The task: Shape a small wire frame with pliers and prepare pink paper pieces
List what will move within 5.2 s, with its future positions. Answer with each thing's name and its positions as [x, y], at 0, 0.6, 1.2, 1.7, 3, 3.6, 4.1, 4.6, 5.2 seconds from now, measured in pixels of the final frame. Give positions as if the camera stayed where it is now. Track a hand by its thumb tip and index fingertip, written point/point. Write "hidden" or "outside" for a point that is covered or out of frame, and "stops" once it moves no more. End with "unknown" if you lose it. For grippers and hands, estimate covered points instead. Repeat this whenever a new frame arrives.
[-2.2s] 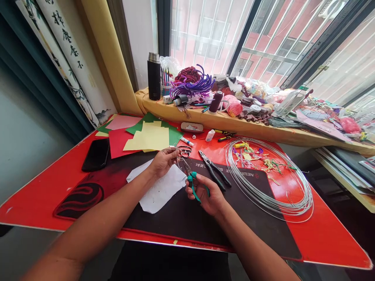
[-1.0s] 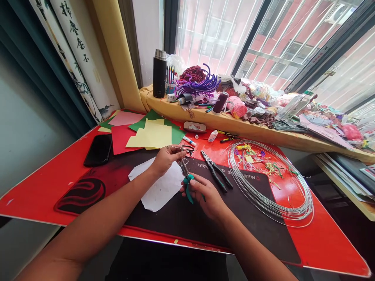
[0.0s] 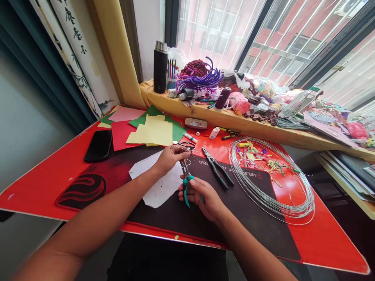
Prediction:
teal-handled needle-nose pliers: [187, 180] [193, 174] [191, 167] [196, 167] stops
black-handled combination pliers: [216, 167] [216, 167] [216, 167] [213, 163] [195, 179] [197, 183] [199, 174] [187, 182] [183, 184]
small bent wire frame: [186, 158] [171, 137] [174, 142] [177, 148] [186, 154] [179, 152] stops
left hand: [192, 154]/[190, 152] [177, 137]/[174, 138] [178, 138]/[176, 139] [178, 138]/[178, 140] [187, 148]/[188, 150] [182, 142]/[183, 143] [180, 140]/[181, 141] stops
right hand: [190, 180]/[182, 178] [189, 179]/[186, 172] [187, 172]/[190, 160] [209, 172]/[214, 161] [197, 170]/[187, 172] [191, 182]/[182, 187] [190, 177]/[184, 178] [181, 186]/[178, 187] [178, 190]/[179, 192]

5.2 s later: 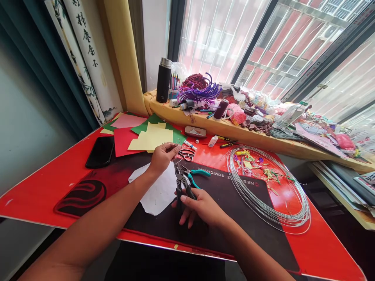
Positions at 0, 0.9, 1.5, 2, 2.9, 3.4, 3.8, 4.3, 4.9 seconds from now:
small bent wire frame: [178, 158] [182, 162] [183, 163] [182, 163] [183, 163] [182, 162] [182, 163] [180, 164] [180, 166]
left hand: [182, 146]/[181, 149] [188, 154]/[185, 156] [190, 155]/[186, 156] [189, 156]/[186, 155] [190, 157]/[186, 156] [189, 155]/[185, 155] [188, 156]/[185, 156] [187, 158]/[185, 159] [187, 159]/[184, 160]
right hand: [179, 196]/[180, 198] [182, 193]/[181, 202] [182, 194]/[179, 195] [179, 193]/[182, 202] [177, 195]/[180, 202] [177, 191]/[182, 204] [176, 191]/[183, 201] [174, 192]/[179, 201] [176, 197]/[180, 207]

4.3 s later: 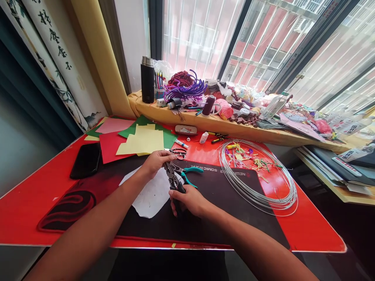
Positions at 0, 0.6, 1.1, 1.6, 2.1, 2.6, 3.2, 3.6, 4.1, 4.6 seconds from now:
black-handled combination pliers: [176, 187] [175, 187] [175, 187] [176, 186] [176, 186] [178, 187] [179, 185] [185, 184] [212, 168] [207, 168]
small bent wire frame: [172, 164] [171, 165] [171, 165] [172, 165] [172, 165] [171, 165] [170, 163] [168, 157] [171, 159] [171, 159]
left hand: [178, 157]/[176, 158] [178, 158]/[175, 159] [178, 158]/[175, 160] [178, 157]/[175, 159] [179, 157]/[176, 159] [178, 157]/[176, 160] [176, 154]/[172, 158] [170, 148]/[167, 151] [175, 150]/[171, 154] [175, 150]/[172, 153]
right hand: [167, 192]/[173, 200] [170, 196]/[174, 206] [168, 195]/[174, 201] [168, 193]/[173, 199] [168, 191]/[171, 198] [170, 192]/[175, 198] [173, 190]/[171, 191] [180, 188]/[178, 191] [208, 169]/[210, 168] [206, 170]/[208, 167]

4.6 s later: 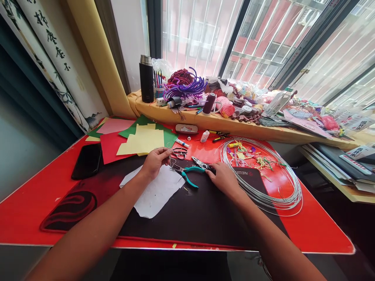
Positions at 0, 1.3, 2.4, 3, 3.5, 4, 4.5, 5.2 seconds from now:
small bent wire frame: [172, 159] [179, 167] [173, 158] [178, 164] [179, 171] stops
left hand: [175, 150]/[172, 153] [183, 157]/[180, 158] [174, 148]/[175, 150] [180, 154]/[180, 156] [183, 159]/[183, 160] [186, 162]/[182, 164] stops
right hand: [207, 170]/[209, 167] [182, 171]/[182, 175] [187, 165]/[188, 172] [184, 164]/[182, 163] [179, 174]/[179, 169] [178, 174]/[180, 172] [178, 176]/[181, 176] [178, 176]/[182, 176]

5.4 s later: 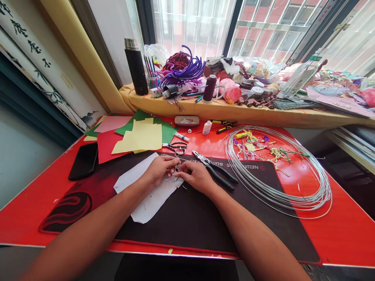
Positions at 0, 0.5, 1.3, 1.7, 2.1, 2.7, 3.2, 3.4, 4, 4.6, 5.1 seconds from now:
left hand: [182, 159]/[180, 163] [182, 159]/[180, 163] [180, 156]/[179, 160] [181, 156]/[179, 160] [181, 156]/[179, 161] [178, 152]/[179, 155] [179, 152]/[179, 156] stops
right hand: [174, 173]/[179, 174] [174, 173]/[179, 173] [177, 170]/[177, 171] [178, 169]/[177, 170] [177, 169]/[177, 171] [182, 162]/[180, 167] [183, 161]/[181, 167] [183, 161]/[181, 168] [182, 161]/[181, 168] [180, 163]/[179, 167] [178, 167]/[178, 166]

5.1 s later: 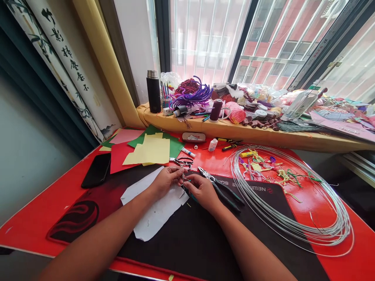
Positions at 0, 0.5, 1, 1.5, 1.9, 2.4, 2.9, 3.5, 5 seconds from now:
right hand: [184, 182]/[183, 181] [182, 184]/[182, 182] [182, 185]/[182, 183] [181, 186]/[182, 185] [181, 187]/[182, 186] [180, 187]/[182, 187] [181, 187]/[182, 186] [182, 185]/[183, 185] [181, 185]/[179, 191]

